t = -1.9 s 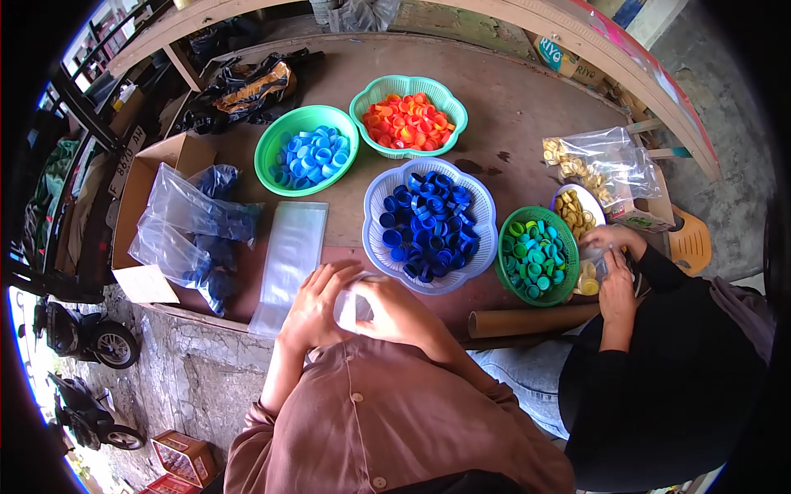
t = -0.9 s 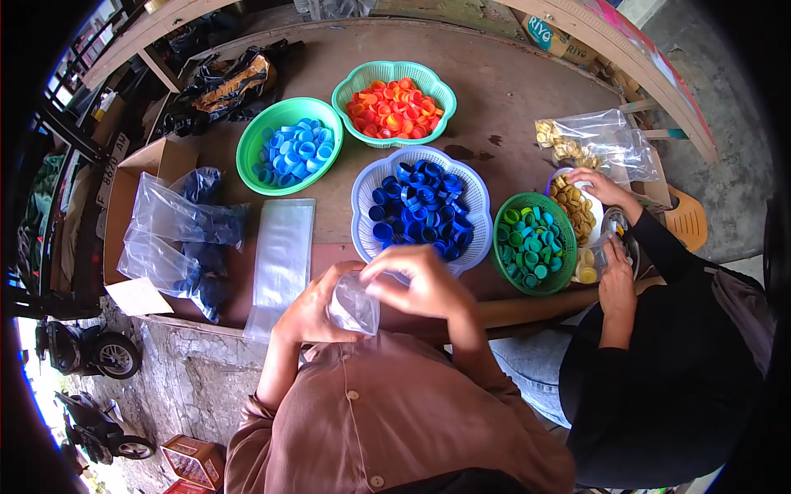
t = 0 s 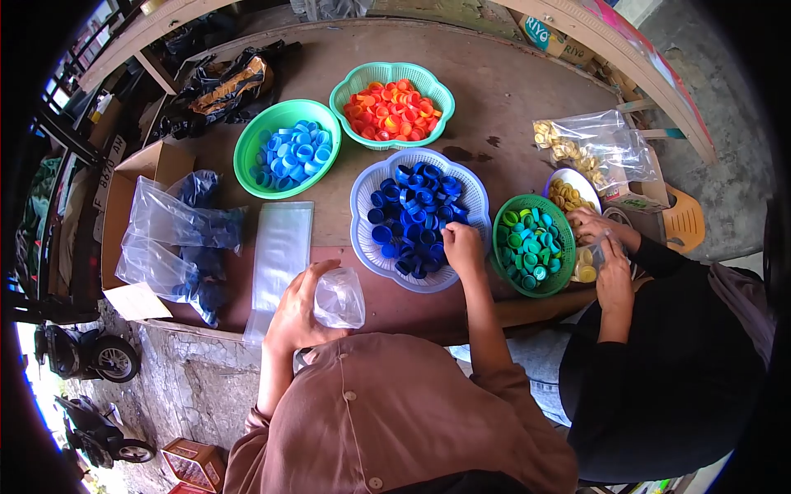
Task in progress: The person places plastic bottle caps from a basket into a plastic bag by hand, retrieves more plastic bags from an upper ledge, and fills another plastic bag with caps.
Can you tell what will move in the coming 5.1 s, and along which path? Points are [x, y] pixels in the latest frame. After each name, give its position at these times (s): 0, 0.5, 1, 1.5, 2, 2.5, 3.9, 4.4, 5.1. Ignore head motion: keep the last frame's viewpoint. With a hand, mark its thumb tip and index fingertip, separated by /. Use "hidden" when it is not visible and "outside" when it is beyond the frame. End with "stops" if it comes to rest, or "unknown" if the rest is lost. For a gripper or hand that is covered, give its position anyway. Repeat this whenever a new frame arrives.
small clear plastic bag: [339, 299] [337, 299] [334, 299] [335, 299] [329, 299] [318, 300] [338, 288] stops
left hand: [346, 328]/[334, 264] [345, 327]/[331, 264] [344, 327]/[327, 265] [344, 327]/[328, 265] [340, 327]/[321, 265] [329, 325]/[308, 265] [350, 313]/[329, 254] [355, 308]/[334, 250] [351, 309]/[326, 249]
right hand: [442, 228]/[447, 230] [454, 233]/[446, 233] [428, 239]/[431, 232] [438, 231]/[435, 235] [403, 240]/[405, 230] [387, 197]/[385, 193] [399, 200]/[406, 199] [410, 237]/[403, 236] [404, 179]/[409, 174]

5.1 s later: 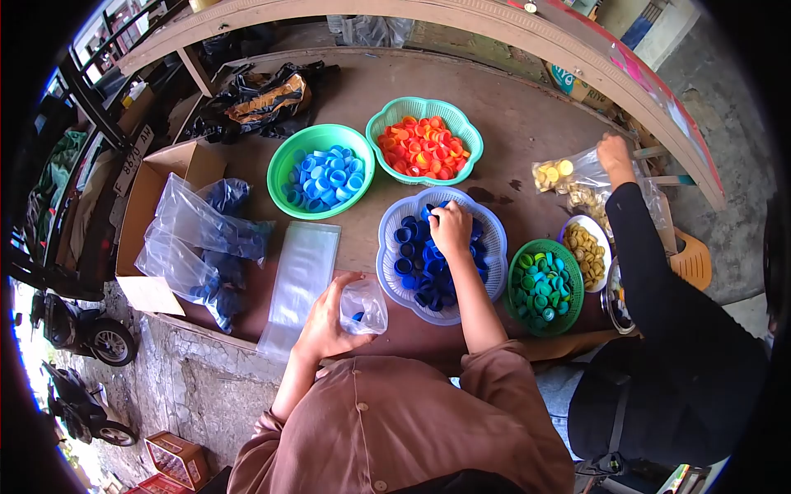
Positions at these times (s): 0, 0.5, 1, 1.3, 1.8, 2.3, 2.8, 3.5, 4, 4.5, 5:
right hand: [430, 215]/[435, 211] [438, 252]/[434, 258] [431, 221]/[432, 217] [428, 220]/[431, 218] [423, 272]/[419, 274] [422, 235]/[418, 232] [424, 233]/[419, 235] [412, 250]/[408, 245] [430, 237]/[428, 239] [385, 301]/[380, 289] [418, 243]/[422, 243]

